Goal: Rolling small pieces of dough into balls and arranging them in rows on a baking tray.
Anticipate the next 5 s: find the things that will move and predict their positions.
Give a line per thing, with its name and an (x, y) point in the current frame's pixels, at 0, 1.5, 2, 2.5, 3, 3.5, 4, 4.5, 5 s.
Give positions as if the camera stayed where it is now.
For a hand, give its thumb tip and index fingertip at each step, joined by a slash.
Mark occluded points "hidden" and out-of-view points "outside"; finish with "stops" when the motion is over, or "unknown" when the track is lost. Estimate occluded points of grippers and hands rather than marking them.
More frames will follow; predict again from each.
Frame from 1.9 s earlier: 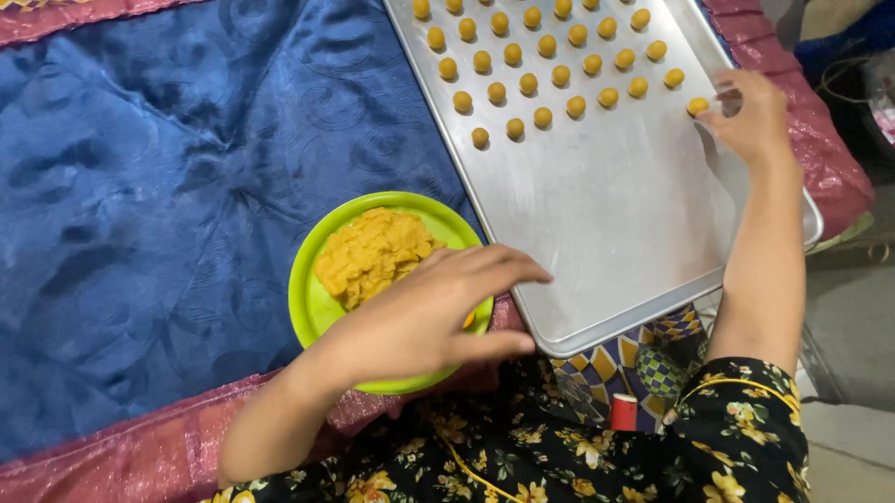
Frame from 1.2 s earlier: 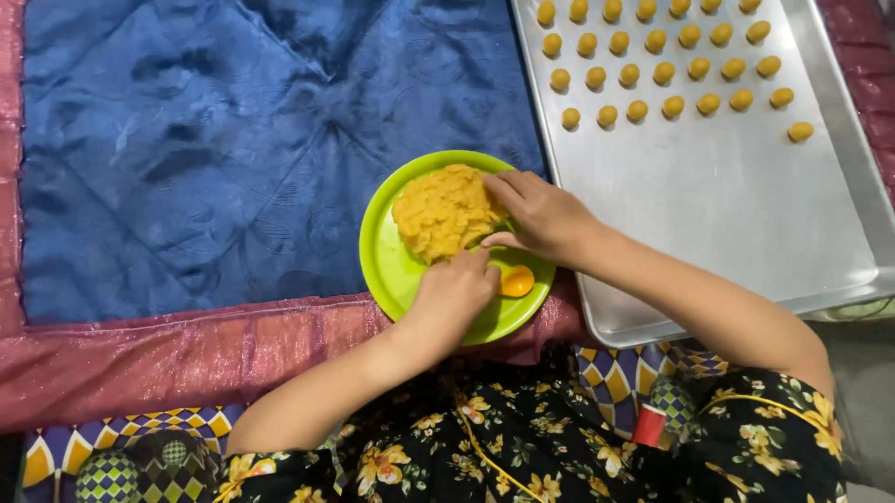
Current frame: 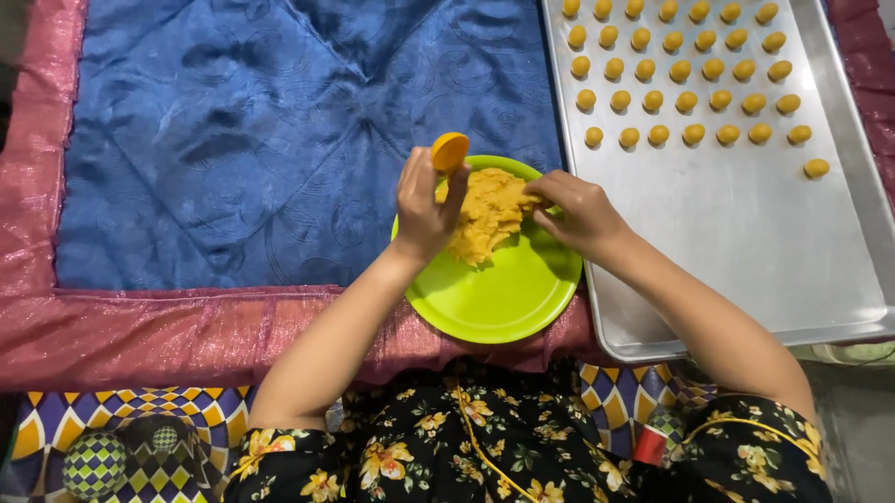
orange measuring spoon: (445, 162) (459, 160) (468, 162) (472, 162) (477, 163) (482, 163) stops
yellow dough ball: hidden (541, 187) (548, 199) (545, 199) (543, 207) hidden hidden hidden hidden
left hand: (474, 163)/(460, 171) (473, 169)/(462, 176) (478, 174)/(472, 173) (477, 174)/(474, 171) (479, 177)/(476, 171) (482, 177)/(480, 170) stops
right hand: (535, 206)/(525, 191) (547, 192)/(527, 174) (540, 208)/(530, 198) (534, 207)/(526, 184) (538, 220)/(525, 196) (531, 211)/(526, 204) (536, 214)/(518, 190) (536, 217)/(514, 193) (527, 223)/(519, 217)

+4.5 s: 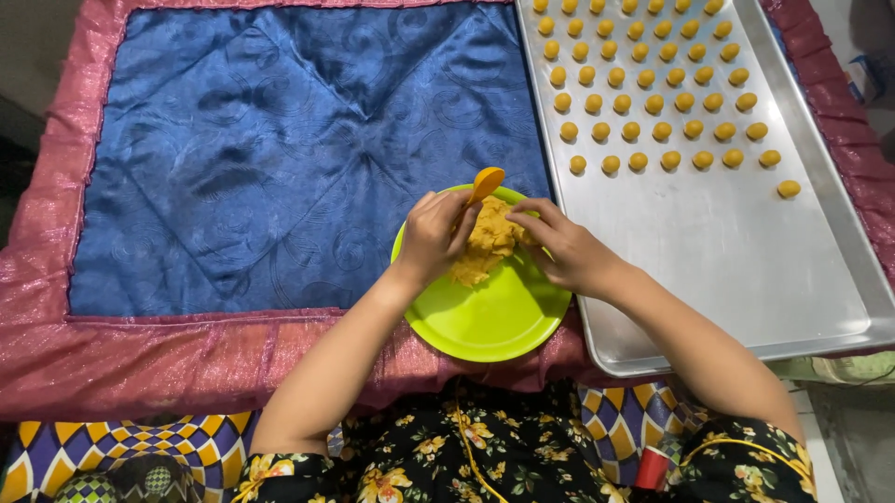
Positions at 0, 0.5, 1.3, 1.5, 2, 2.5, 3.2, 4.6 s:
orange measuring spoon: (480, 191) (481, 191) (484, 197) (485, 195) (502, 226) (511, 238) (512, 246) (511, 247)
yellow dough ball: hidden hidden hidden (533, 234) (549, 219) (529, 231) stops
left hand: (477, 204)/(480, 198) (479, 205)/(480, 198) (481, 209)/(482, 203) (481, 208)/(480, 202) (497, 238)/(498, 235) (501, 245)/(512, 243) (505, 256)/(515, 253) (509, 259)/(509, 254)
right hand: (530, 241)/(507, 219) (521, 246)/(513, 241) (524, 254)/(508, 237) (532, 240)/(509, 212) (545, 226)/(546, 183) (525, 238)/(519, 203) (560, 239)/(520, 214) (527, 237)/(526, 220)

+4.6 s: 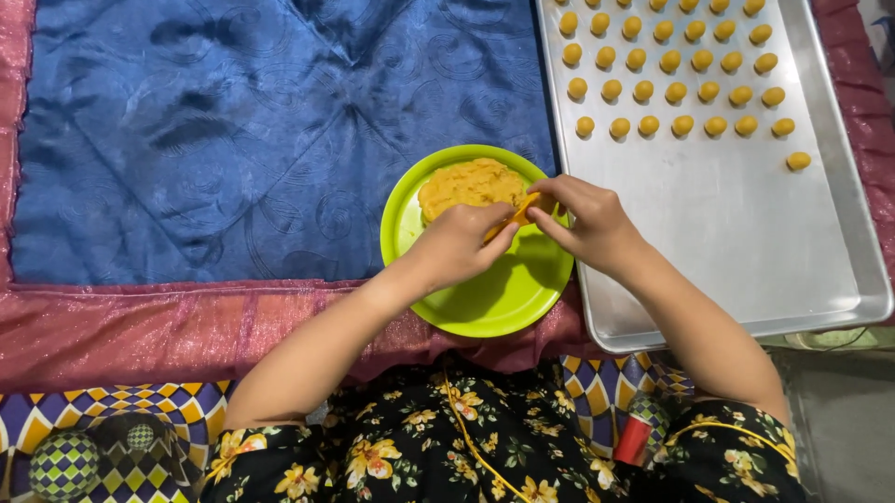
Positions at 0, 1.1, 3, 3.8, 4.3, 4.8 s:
orange measuring spoon: (515, 218) (485, 201) stops
yellow dough ball: (540, 203) hidden hidden hidden hidden (507, 280)
left hand: (512, 230)/(511, 225) (508, 216)/(521, 210) (475, 252)/(515, 259) (488, 329)/(561, 275) (504, 301)/(567, 270) (501, 234)/(530, 235)
right hand: (530, 207)/(530, 189) (527, 256)/(524, 198) (470, 434)/(401, 355) (485, 440)/(419, 363) (497, 367)/(453, 273) (501, 305)/(498, 252)

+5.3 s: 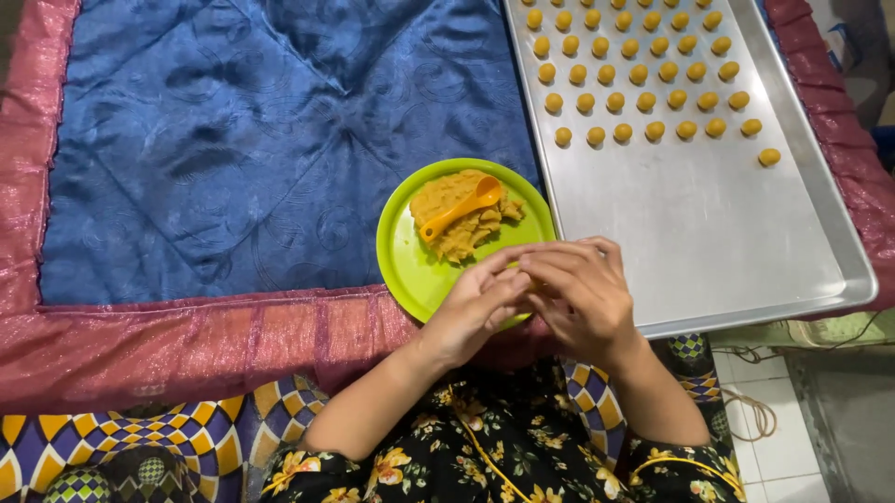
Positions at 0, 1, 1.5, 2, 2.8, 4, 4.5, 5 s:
orange measuring spoon: (461, 208) (461, 208) (461, 208) (461, 208) (461, 208) (482, 211) (497, 221) (299, 250)
yellow dough ball: (586, 246) (797, 152) (756, 177) (743, 182) (743, 182) (748, 166) (739, 163) (739, 163)
left hand: (525, 278)/(533, 242) (534, 305)/(536, 255) (532, 301)/(537, 267) (532, 299)/(537, 268) (533, 296)/(539, 268) (460, 230)/(451, 217) (470, 236)/(464, 222) (451, 260)/(451, 230)
right hand: (514, 287)/(516, 263) (789, 161)/(796, 136) (756, 186)/(762, 167) (799, 174)/(796, 147) (807, 192)/(802, 163) (727, 180)/(754, 159) (726, 173)/(741, 146) (544, 323)/(531, 305)

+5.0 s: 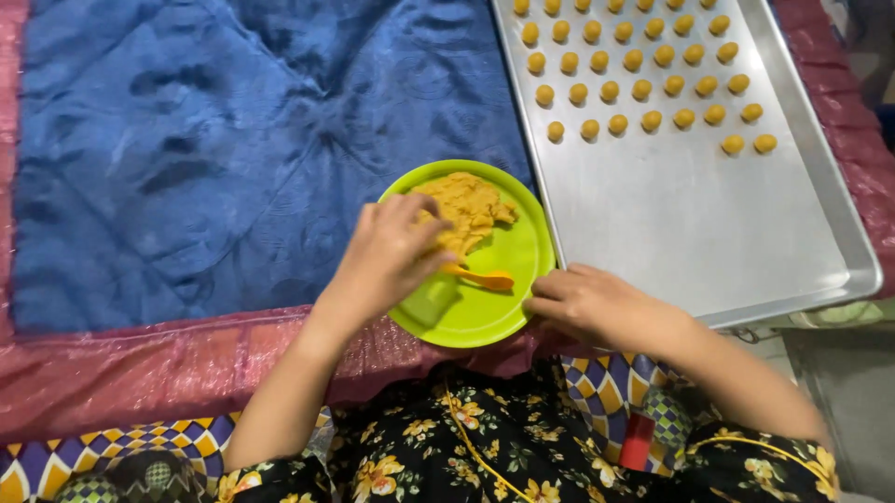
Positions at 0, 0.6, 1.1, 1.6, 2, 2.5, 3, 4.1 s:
metal baking tray: (675, 133) (675, 133) (675, 133) (661, 134) (647, 147) (660, 164) (710, 158) (571, 123)
green plate of dough: (464, 253) (393, 242) (234, 243) stops
left hand: (442, 261)/(441, 230) (309, 227)/(298, 229) (290, 168)/(290, 147) (519, 137)/(505, 139) (502, 163)/(489, 155) (583, 256)/(569, 227) (493, 28)/(485, 0) (329, 171)/(315, 187)
right hand: (541, 320)/(527, 302) (466, 303)/(459, 307) (598, 315)/(599, 294) (636, 332)/(624, 328) (620, 356)/(607, 355) (724, 417)/(673, 349) (685, 317)/(686, 305) (713, 267)/(703, 260)

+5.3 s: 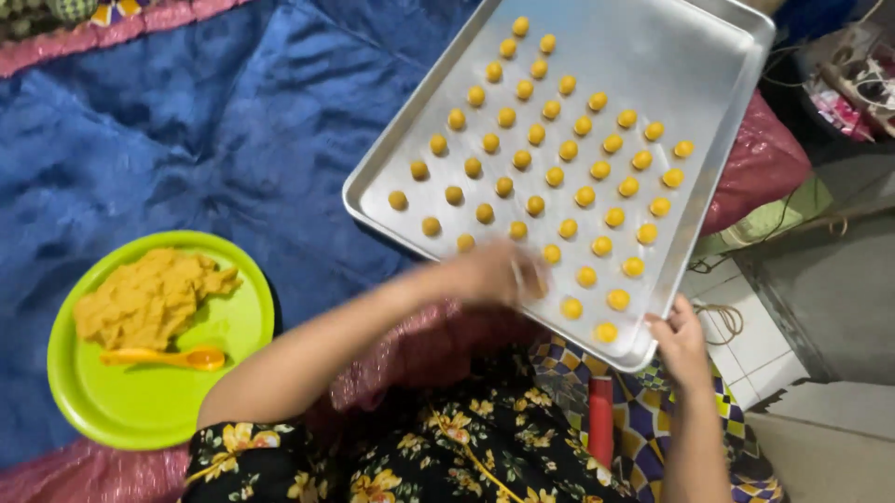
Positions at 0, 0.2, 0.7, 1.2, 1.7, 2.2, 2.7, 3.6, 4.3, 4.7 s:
metal baking tray: (576, 144) (589, 138) (509, 157) (401, 203) (390, 202) stops
yellow dough ball: (520, 27) (520, 27) (520, 27) (520, 27) (520, 27) (253, 151) (236, 161) (198, 180) stops
left hand: (521, 287)/(524, 291) (436, 123)/(416, 111) (346, 210)/(340, 220) (263, 337)/(247, 340) (178, 185)/(206, 149) (191, 163)/(263, 152) (179, 162)/(215, 139) (226, 230)/(274, 211) (220, 252)/(253, 222) (244, 316)/(274, 286)
right hand: (651, 326)/(655, 290) (695, 324)/(695, 289) (698, 301)/(686, 259) (606, 248)/(609, 231) (255, 142)/(253, 117) (229, 145)/(248, 133) (224, 151)/(241, 137) (262, 223)/(279, 204) (273, 232)/(280, 203) (316, 289)/(311, 266)

